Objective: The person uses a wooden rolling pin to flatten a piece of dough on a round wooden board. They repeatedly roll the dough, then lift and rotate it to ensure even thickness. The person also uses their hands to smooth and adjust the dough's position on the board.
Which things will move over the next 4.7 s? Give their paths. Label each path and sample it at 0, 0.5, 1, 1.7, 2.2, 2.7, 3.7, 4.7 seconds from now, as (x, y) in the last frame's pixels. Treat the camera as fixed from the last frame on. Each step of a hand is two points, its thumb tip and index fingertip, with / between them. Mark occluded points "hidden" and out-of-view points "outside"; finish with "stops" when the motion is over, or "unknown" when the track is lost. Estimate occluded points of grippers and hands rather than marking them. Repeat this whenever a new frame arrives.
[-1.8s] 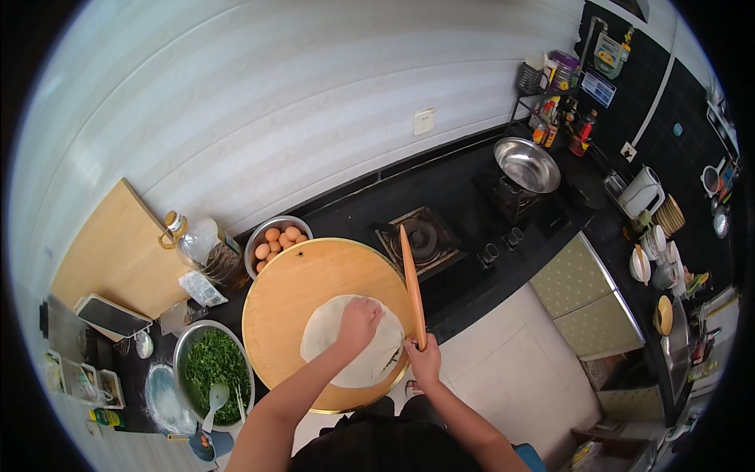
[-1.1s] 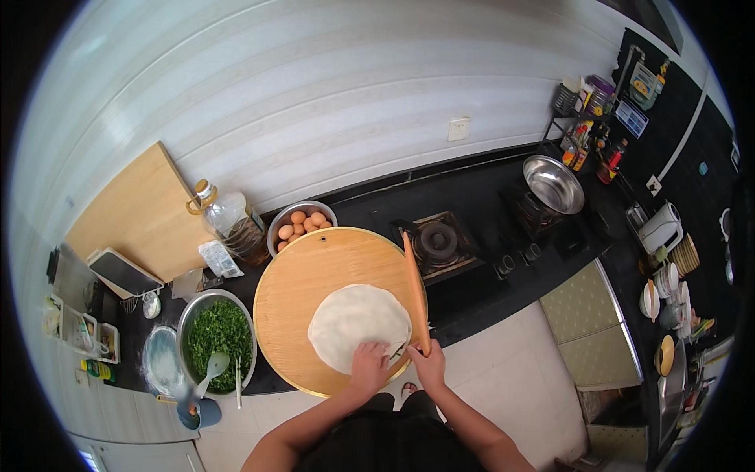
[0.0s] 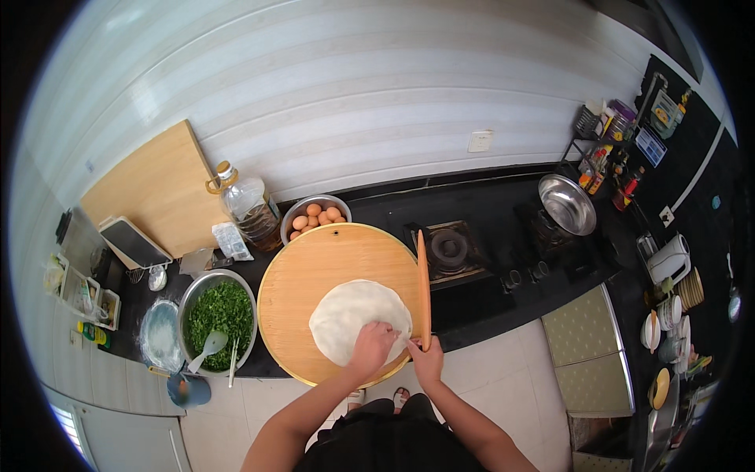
wooden rolling pin: (425, 290) (427, 292) (419, 285) (426, 284) (354, 285) (294, 292) (296, 283) (293, 280)
left hand: (395, 339)/(397, 334) (403, 326)/(403, 325) (404, 326)/(403, 323) (408, 325)/(407, 320) (378, 310)/(374, 299) (298, 302)/(292, 289) (306, 294)/(293, 274) (376, 311)/(383, 296)
right hand: (408, 342)/(419, 345) (408, 343)/(418, 346) (408, 339)/(414, 338) (412, 333)/(423, 335) (375, 338)/(383, 334) (371, 339)/(373, 324) (420, 320)/(425, 311) (405, 306)/(427, 285)

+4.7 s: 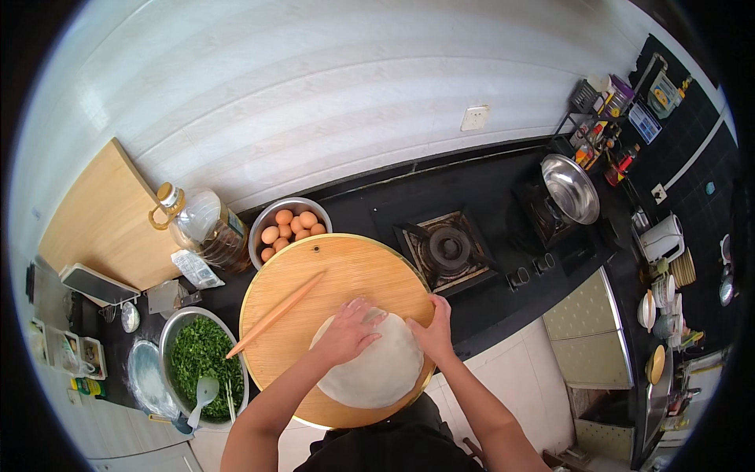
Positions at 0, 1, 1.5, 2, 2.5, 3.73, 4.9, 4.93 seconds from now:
left hand: (379, 337)/(383, 318) (385, 345)/(385, 319) (378, 346)/(378, 319) (377, 343)/(378, 318) (367, 336)/(368, 317) (356, 314)/(352, 311) (332, 323)/(329, 323) (332, 323)/(329, 323)
right hand: (408, 322)/(430, 296) (411, 325)/(410, 307) (401, 341)/(398, 319) (397, 317)/(410, 291) (385, 311)/(397, 281) (367, 312)/(370, 308) (359, 311)/(364, 290) (358, 312)/(363, 290)

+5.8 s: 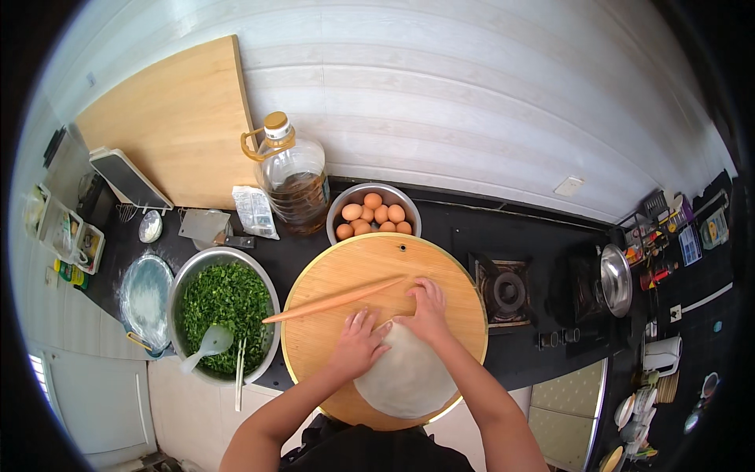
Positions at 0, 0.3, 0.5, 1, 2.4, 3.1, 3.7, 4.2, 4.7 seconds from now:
left hand: (388, 348)/(389, 324) (382, 353)/(382, 329) (381, 354)/(380, 330) (376, 364)/(371, 338) (361, 358)/(355, 357) (355, 365)/(347, 365) (358, 370)/(351, 373) (358, 376)/(354, 367) (366, 390)/(354, 367)
right hand: (397, 319)/(409, 295) (394, 319)/(406, 294) (390, 321)/(402, 295) (384, 325)/(399, 294) (366, 347)/(369, 331) (364, 350)/(369, 331) (369, 360)/(371, 340) (360, 356)/(359, 326) (396, 354)/(398, 331)

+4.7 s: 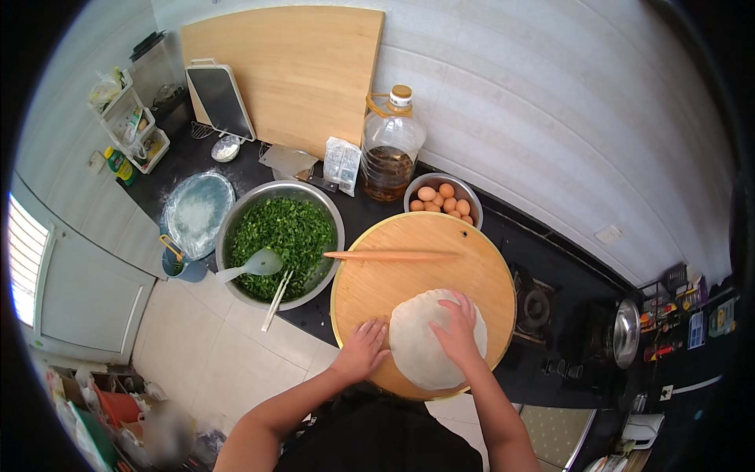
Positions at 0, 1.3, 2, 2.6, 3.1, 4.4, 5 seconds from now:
left hand: (390, 353)/(387, 327) (386, 364)/(390, 342) (383, 373)/(394, 354) (382, 369)/(393, 353) (395, 368)/(399, 364) (394, 378)/(399, 370) (405, 378)/(407, 373)
right hand: (431, 326)/(440, 303) (455, 362)/(462, 350) (400, 376)/(399, 361) (415, 383)/(416, 376) (413, 376)/(415, 374) (426, 384)/(428, 381) (417, 385)/(421, 385)

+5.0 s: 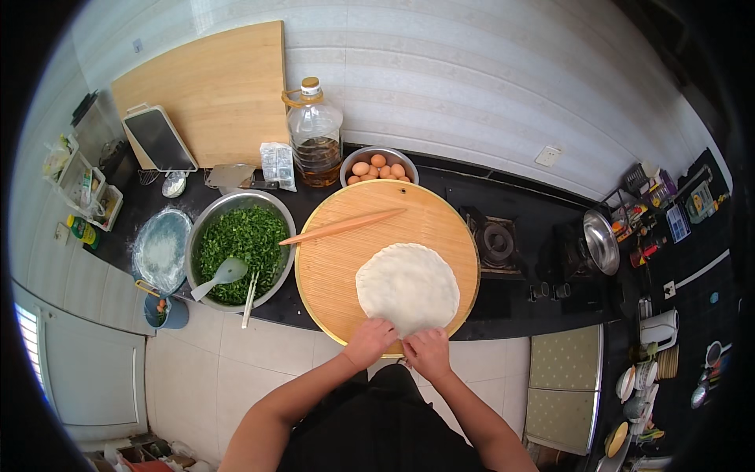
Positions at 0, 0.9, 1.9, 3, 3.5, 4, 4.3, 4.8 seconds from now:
left hand: (391, 341)/(392, 335) (382, 349)/(393, 335) (394, 356)/(404, 338) (400, 356)/(413, 338) stops
right hand: (406, 343)/(408, 341) (406, 351)/(401, 336) (415, 353)/(413, 343) (414, 339)/(429, 337) (419, 335)/(428, 334) (424, 333)/(426, 330) (427, 332)/(428, 329) (430, 327)/(434, 328)

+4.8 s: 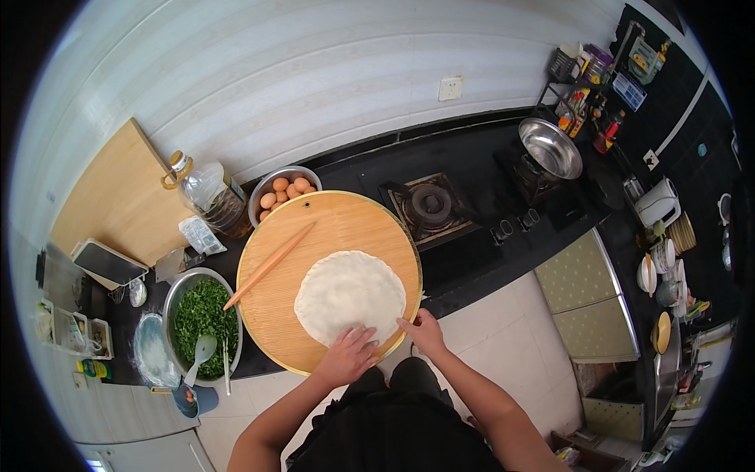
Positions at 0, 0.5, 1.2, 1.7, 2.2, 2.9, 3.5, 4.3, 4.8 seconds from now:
left hand: (374, 360)/(377, 345) (387, 343)/(389, 315) (398, 338)/(398, 312) (400, 337)/(398, 315) (400, 330)/(394, 304) (401, 317)/(392, 290) (398, 311)/(386, 285) stops
right hand: (398, 320)/(405, 317) (398, 315)/(409, 313) (401, 312)/(399, 311) (400, 308)/(399, 310) (401, 302)/(403, 308) (402, 298)/(408, 311) (398, 287)/(419, 268) (393, 278)/(418, 257) (388, 274)/(416, 253)

